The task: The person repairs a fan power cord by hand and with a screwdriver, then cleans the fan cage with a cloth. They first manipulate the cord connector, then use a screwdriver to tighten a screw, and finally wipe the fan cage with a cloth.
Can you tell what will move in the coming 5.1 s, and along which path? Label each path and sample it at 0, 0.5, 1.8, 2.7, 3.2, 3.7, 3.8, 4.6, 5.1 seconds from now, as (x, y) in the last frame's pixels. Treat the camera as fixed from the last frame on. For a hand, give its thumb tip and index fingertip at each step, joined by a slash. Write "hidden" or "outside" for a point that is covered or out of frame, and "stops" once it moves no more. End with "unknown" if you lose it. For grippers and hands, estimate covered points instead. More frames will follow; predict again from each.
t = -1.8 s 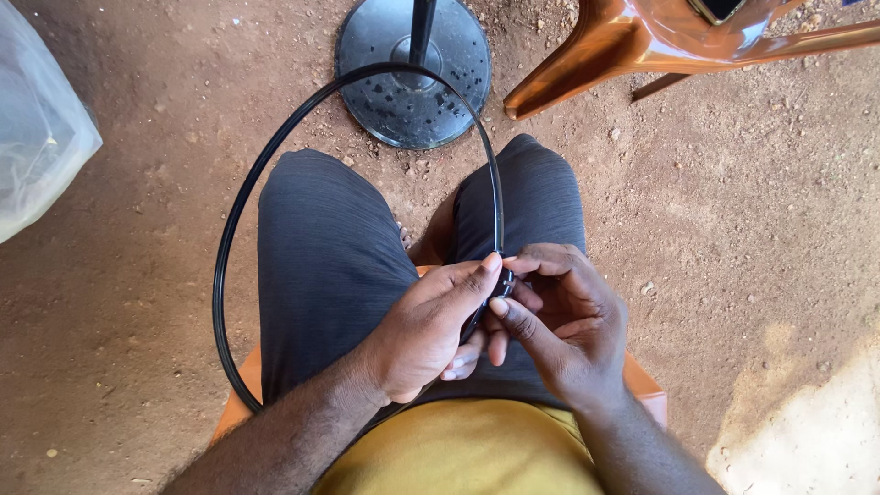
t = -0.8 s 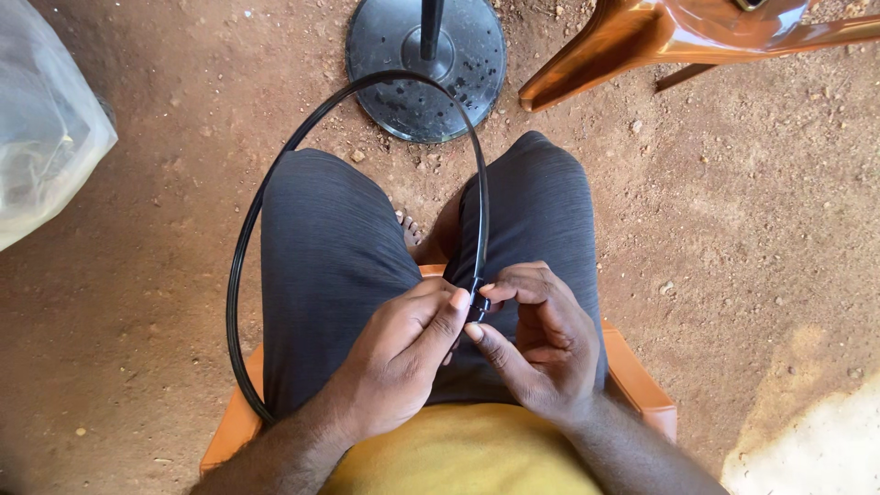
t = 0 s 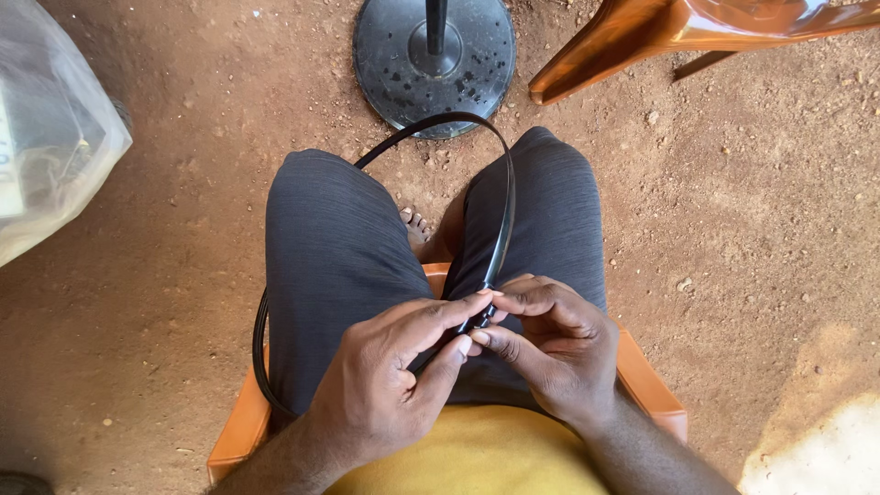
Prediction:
black plastic fan cage ring: (509, 213) (506, 220) (506, 223) (522, 240) (520, 233) (487, 241) (471, 250) (455, 264) (486, 240)
yellow screwdriver: hidden hidden hidden hidden outside outside outside outside (678, 32)
left hand: (467, 342)/(482, 295) (465, 342)/(478, 304) (460, 345)/(469, 318) (450, 363)/(473, 307) (425, 353)/(446, 314) (399, 341)/(418, 315) (389, 334)/(404, 316) (376, 327)/(363, 349) (392, 331)/(411, 305)
right hand: (489, 342)/(497, 308) (490, 340)/(492, 310) (502, 327)/(501, 315) (484, 354)/(480, 337) (480, 345)/(514, 314) (646, 65)/(698, 1) (639, 72)/outside (685, 33)/outside outside

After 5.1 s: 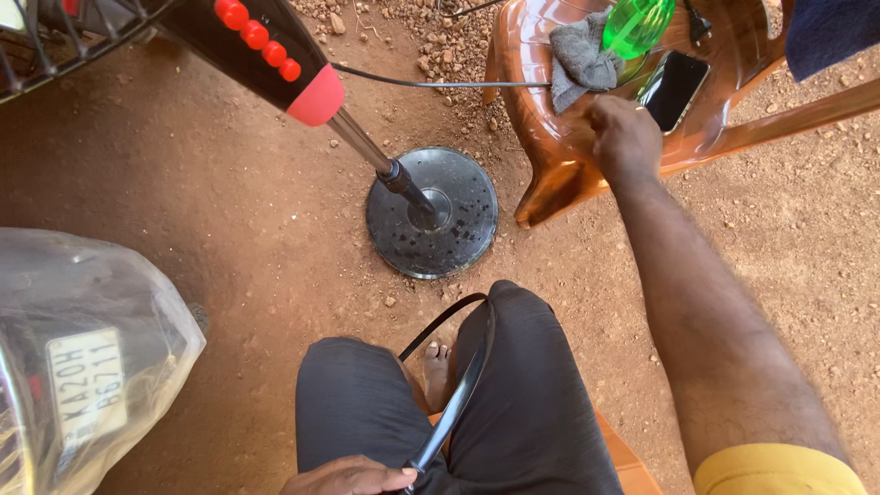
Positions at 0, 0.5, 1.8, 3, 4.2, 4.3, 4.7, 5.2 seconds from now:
black plastic fan cage ring: (465, 386) (425, 415) (407, 456) (410, 470) outside outside (414, 493) (421, 478)
yellow screwdriver: (574, 183) (505, 316) outside outside outside outside outside outside
left hand: outside/(403, 471) (344, 493)/(366, 463) outside outside outside outside outside outside
right hand: (591, 121)/(587, 118) (518, 333)/(509, 304) outside outside outside outside outside outside

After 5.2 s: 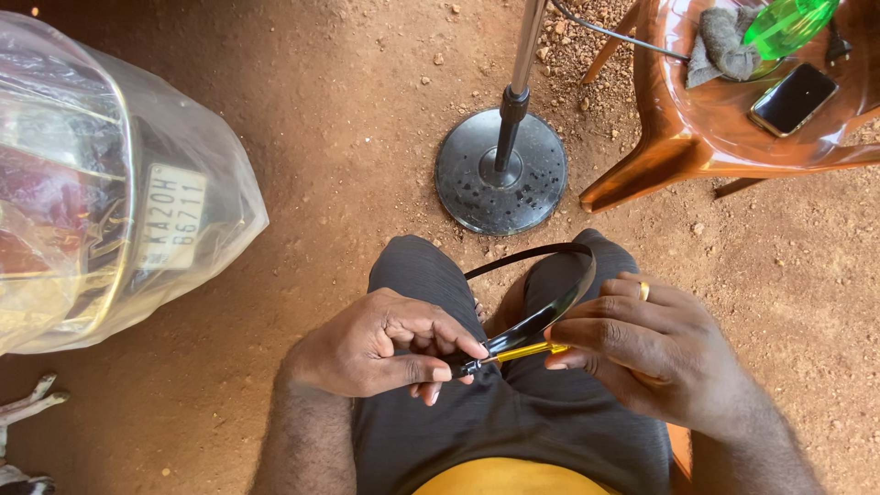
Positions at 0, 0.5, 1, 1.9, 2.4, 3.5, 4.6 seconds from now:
black plastic fan cage ring: (542, 318) (545, 315) (547, 313) (535, 335) (540, 338) (538, 331) (556, 316)
yellow screwdriver: (542, 348) (537, 352) (541, 347) (572, 356) (587, 361) (582, 345) (553, 353)
left hand: (447, 374)/(478, 349) (443, 382)/(471, 354) (439, 380)/(465, 353) (435, 379)/(457, 351) (445, 378)/(471, 354) (462, 380)/(492, 358) (455, 382)/(475, 363)
right hand: (558, 366)/(558, 331) (568, 366)/(555, 335) (566, 361)/(561, 326) (539, 360)/(570, 337) (543, 364)/(587, 343) (541, 352)/(582, 332) (596, 372)/(572, 346)

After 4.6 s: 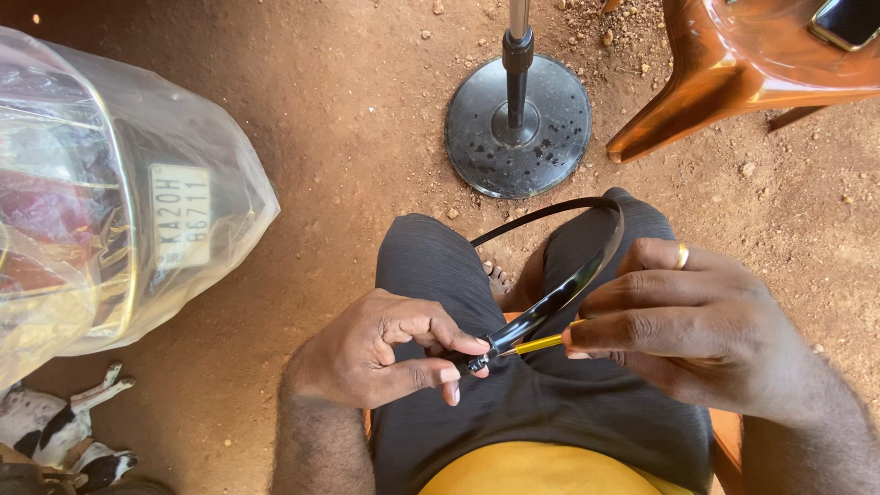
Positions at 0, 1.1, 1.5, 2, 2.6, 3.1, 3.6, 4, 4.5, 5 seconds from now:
yellow screwdriver: (553, 341) (548, 346) (547, 344) (546, 347) (559, 348) (573, 344) (554, 346) (554, 346) (554, 341) (556, 333)
right hand: (603, 358)/(572, 334) (603, 359)/(571, 339) (596, 357)/(570, 338) (589, 374)/(570, 338) (590, 379)/(569, 342) (591, 368)/(582, 337) (593, 354)/(573, 321) (598, 354)/(569, 320) (595, 347)/(563, 322) (586, 344)/(566, 313)

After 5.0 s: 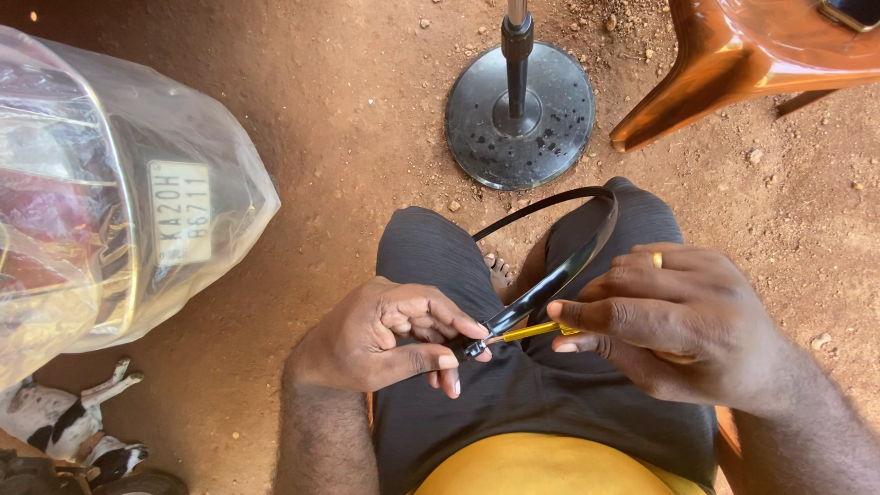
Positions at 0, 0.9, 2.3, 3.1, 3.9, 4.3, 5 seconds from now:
yellow screwdriver: (551, 327) (553, 316) (559, 321) (565, 305) (558, 321) (575, 307) (570, 301)
right hand: (582, 338)/(560, 306) (588, 327)/(559, 296) (601, 329)/(570, 307) (578, 332)/(575, 281) (567, 352)/(564, 301) (597, 333)/(592, 295) (584, 326)/(577, 310)

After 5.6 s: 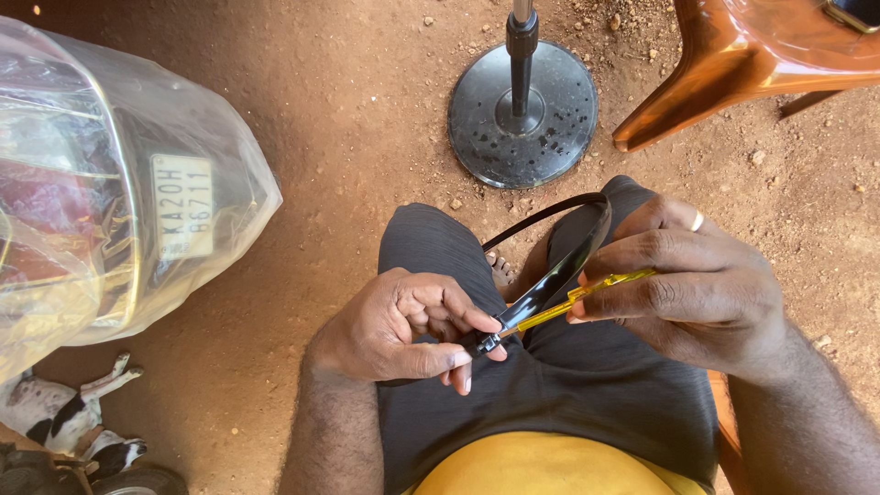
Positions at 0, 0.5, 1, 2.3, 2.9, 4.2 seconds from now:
left hand: (454, 356)/(481, 332) (463, 344)/(486, 321) (458, 344)/(482, 322) (463, 350)/(487, 326) (466, 343)/(489, 321) (465, 350)/(491, 326)
right hand: (587, 326)/(583, 307) (591, 310)/(582, 293) (585, 315)/(578, 299) (588, 320)/(589, 271) (592, 305)/(589, 271) (585, 314)/(573, 275)

